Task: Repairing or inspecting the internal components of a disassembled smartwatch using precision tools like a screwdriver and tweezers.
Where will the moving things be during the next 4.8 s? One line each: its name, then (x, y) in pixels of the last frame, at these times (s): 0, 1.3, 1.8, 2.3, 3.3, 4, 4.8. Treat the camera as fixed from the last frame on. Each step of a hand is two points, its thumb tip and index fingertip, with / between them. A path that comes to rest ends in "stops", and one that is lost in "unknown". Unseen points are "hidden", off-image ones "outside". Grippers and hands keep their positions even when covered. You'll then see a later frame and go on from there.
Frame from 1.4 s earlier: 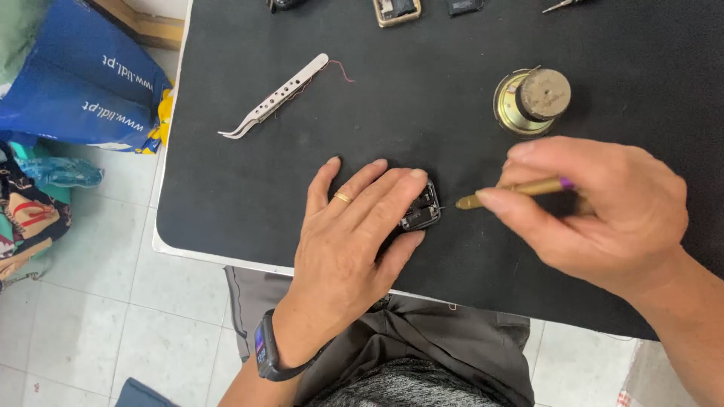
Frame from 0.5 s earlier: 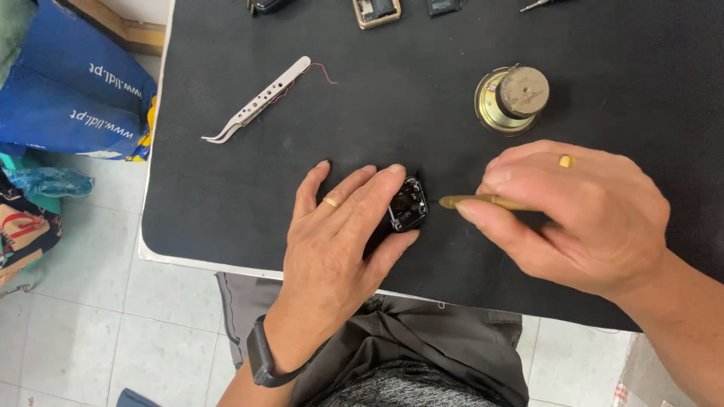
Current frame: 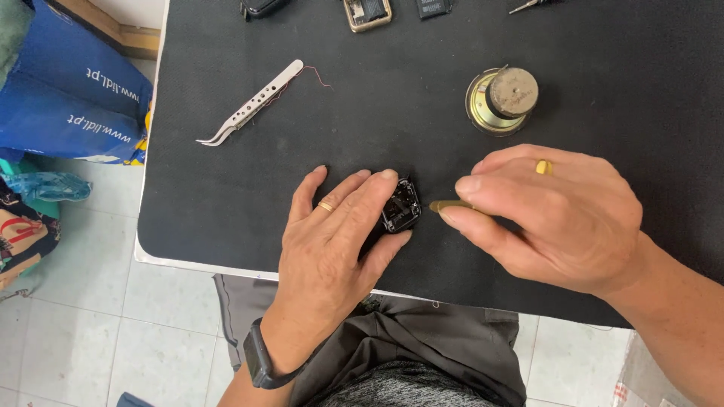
gold precision screwdriver with purple band: (466, 207) hidden hidden (617, 266) (502, 192) (493, 147) (639, 58)
left hand: (407, 223)/(390, 177) (381, 226)/(388, 178) (383, 227)/(381, 165) (380, 229)/(385, 171) (396, 226)/(391, 179) (419, 214)/(408, 166) (419, 221)/(401, 179)

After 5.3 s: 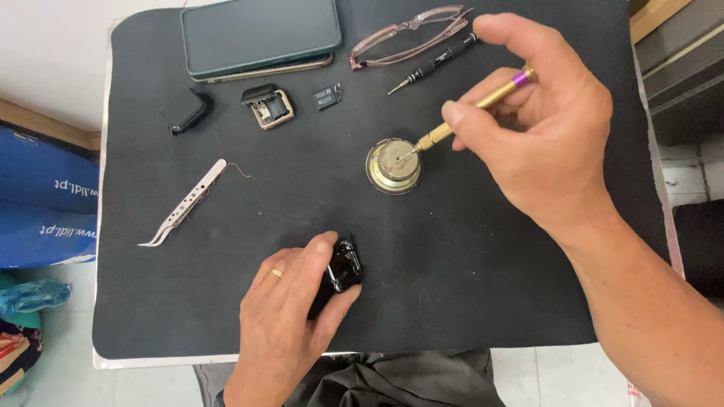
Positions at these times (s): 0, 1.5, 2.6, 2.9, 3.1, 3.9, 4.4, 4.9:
gold precision screwdriver with purple band: (469, 113) (462, 123) (393, 206) stops
opened black smartwatch body: (344, 263) (334, 259) stops
left hand: (353, 281)/(327, 241) (351, 274)/(319, 235) (347, 278)/(317, 233) (346, 277)/(315, 229) stops
right hand: (454, 105)/(478, 30) (449, 115)/(461, 46) (378, 206)/(376, 157) (376, 208)/(373, 158) (375, 208)/(372, 157) (377, 195)/(378, 157) stops

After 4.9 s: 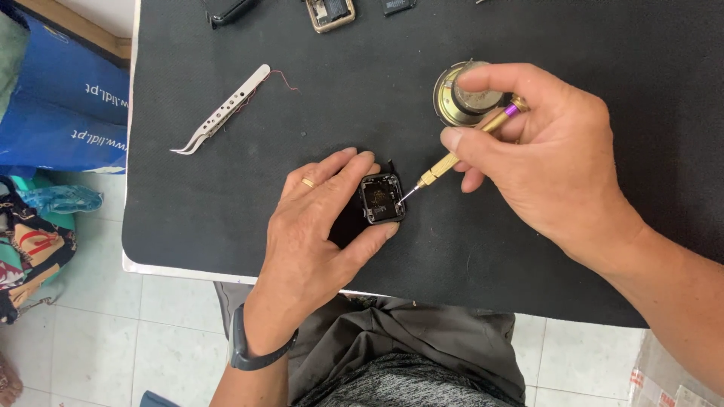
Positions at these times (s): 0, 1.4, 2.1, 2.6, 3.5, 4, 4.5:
gold precision screwdriver with purple band: (464, 150) (463, 151) (464, 150) (464, 150) (467, 150) (467, 155) (466, 177)
right hand: (447, 139)/(455, 90) (449, 137)/(455, 91) (449, 133)/(456, 89) (450, 135)/(457, 89) (445, 143)/(456, 86) (447, 151)/(453, 94) (437, 164)/(444, 126)

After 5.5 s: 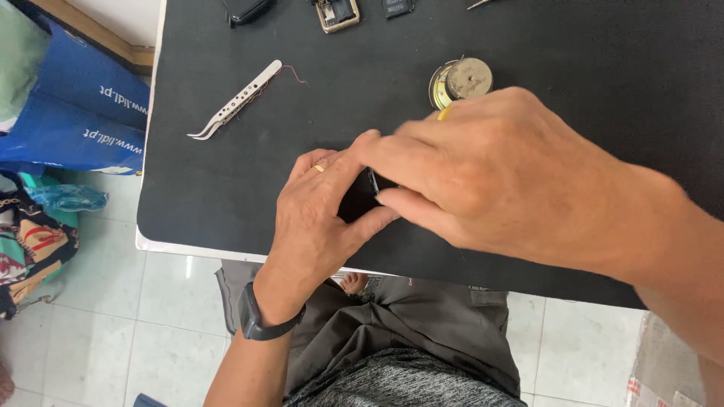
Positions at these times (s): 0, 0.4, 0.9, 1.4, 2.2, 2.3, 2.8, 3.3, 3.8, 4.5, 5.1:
gold precision screwdriver with purple band: (443, 115) (436, 110) (430, 112) (428, 117) (428, 120) (428, 129) (429, 132) (430, 120) (437, 114) (432, 127) (430, 129)
opened black smartwatch body: (381, 183) (383, 192) (382, 195) (381, 198) hidden hidden hidden (386, 200) (386, 199) (385, 199) hidden
right hand: (390, 167)/(391, 169) (399, 150)/(380, 162) (410, 140)/(365, 156) (413, 142)/(349, 160) (419, 143)/(354, 169) (412, 142)/(377, 170) (408, 148)/(343, 161) (401, 145)/(342, 151) (410, 138)/(345, 151) (432, 143)/(404, 169) (432, 141)/(403, 168)

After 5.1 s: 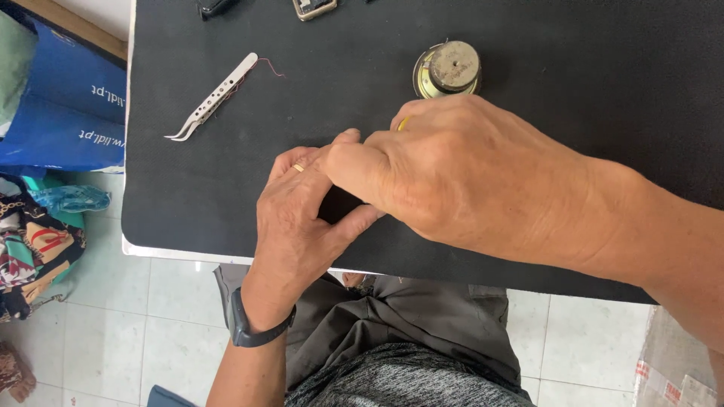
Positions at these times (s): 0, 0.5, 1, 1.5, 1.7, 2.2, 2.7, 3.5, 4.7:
gold precision screwdriver with purple band: (402, 124) (403, 123) (405, 118) (398, 114) (403, 115) (408, 109) (403, 112) (402, 105) hidden
opened black smartwatch body: hidden hidden hidden (363, 197) (363, 197) (362, 198) (362, 196) (363, 193) (367, 179)
left hand: (389, 199)/(355, 140) (390, 198)/(356, 140) (386, 202)/(352, 136) (385, 199)/(356, 154) (386, 199)/(356, 142) (385, 196)/(359, 151) (383, 199)/(354, 159) (384, 196)/(355, 167) (384, 199)/(357, 140)
right hand: (407, 137)/(374, 169) (403, 134)/(373, 166) (384, 146)/(344, 176) (376, 159)/(311, 157) (368, 154)/(345, 163) (388, 137)/(343, 158) (383, 146)/(324, 164) (368, 159)/(312, 152) (391, 151)/(333, 146)

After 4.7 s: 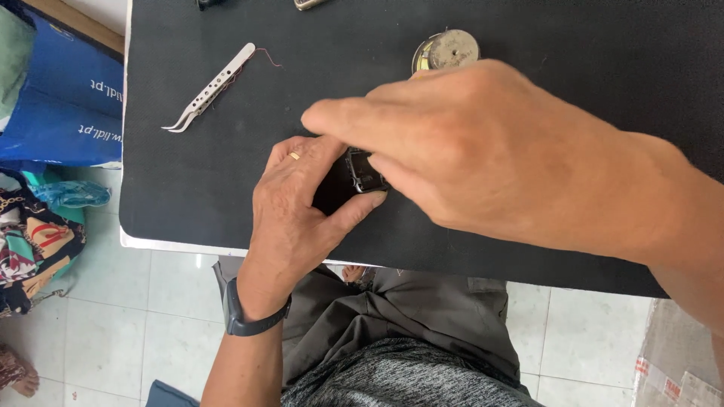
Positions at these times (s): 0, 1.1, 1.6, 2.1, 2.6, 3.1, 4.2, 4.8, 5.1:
gold precision screwdriver with purple band: hidden outside outside outside outside outside hidden (429, 144) (421, 142)
opened black smartwatch body: (365, 171) (368, 165) (368, 165) (368, 165) (368, 165) (368, 165) (384, 174) stops
left hand: (383, 191)/(356, 131) (438, 64)/(448, 20) (469, 34)/(473, 52) (456, 37)/(453, 46) (336, 132)/(329, 85) (365, 186)/(338, 114) (372, 192)/(360, 141) (375, 193)/(356, 131) (378, 194)/(351, 127)
right hand: (388, 139)/(330, 133) outside outside outside (591, 0)/outside outside unknown

